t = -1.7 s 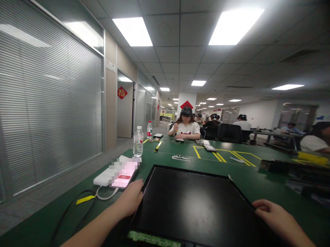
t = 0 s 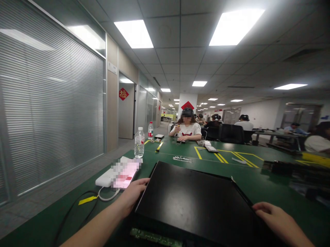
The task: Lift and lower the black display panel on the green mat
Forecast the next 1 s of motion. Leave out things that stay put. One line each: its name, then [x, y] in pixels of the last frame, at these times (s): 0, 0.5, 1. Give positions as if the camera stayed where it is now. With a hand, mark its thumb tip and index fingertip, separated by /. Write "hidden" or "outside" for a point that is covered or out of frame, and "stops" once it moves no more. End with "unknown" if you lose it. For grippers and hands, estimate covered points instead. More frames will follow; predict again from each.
left hand: [152, 191]/[156, 181] [152, 186]/[156, 180] [157, 182]/[158, 176]

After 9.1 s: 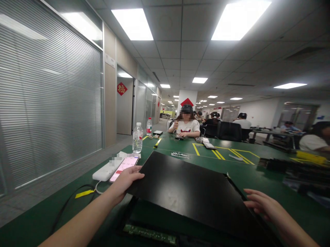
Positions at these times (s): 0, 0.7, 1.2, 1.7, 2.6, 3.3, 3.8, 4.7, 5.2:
black display panel: [190, 189] [192, 193] [194, 193] [194, 194] [194, 195] [193, 194] [193, 194] [194, 197] [193, 198]
left hand: [147, 175]/[147, 170] [149, 183]/[147, 176] [150, 184]/[148, 178] [152, 186]/[151, 178] [148, 185]/[150, 177] [148, 180]/[146, 177] [147, 179]/[147, 175] [146, 184]/[146, 179] [143, 189]/[144, 186]
right hand: [245, 193]/[243, 191] [249, 193]/[249, 195] [250, 194]/[249, 197] [248, 198]/[247, 199] [249, 200]/[245, 201] stops

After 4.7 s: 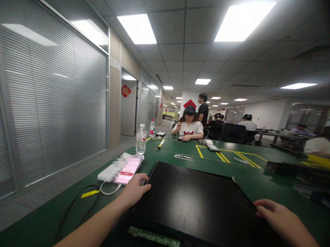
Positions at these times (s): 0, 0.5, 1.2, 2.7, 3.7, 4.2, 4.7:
left hand: [150, 186]/[150, 181] [148, 191]/[149, 188] [148, 190]/[149, 189] [147, 189]/[149, 189] [141, 188]/[149, 181] [137, 189]/[149, 181] [138, 190]/[150, 182]

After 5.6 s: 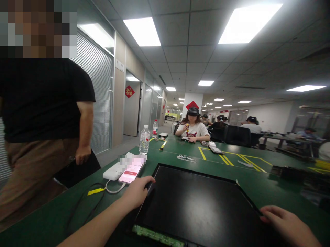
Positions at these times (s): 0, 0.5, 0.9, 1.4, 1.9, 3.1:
left hand: [144, 191]/[155, 182] [146, 189]/[153, 178] [148, 188]/[152, 176] [153, 180]/[150, 171] [157, 177]/[151, 170] [157, 178]/[157, 177]

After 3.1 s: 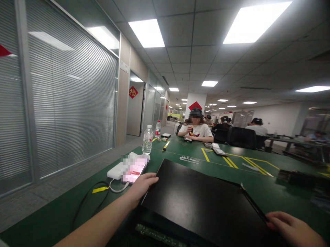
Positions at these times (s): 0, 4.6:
left hand: [162, 180]/[161, 178] [164, 197]/[168, 192]

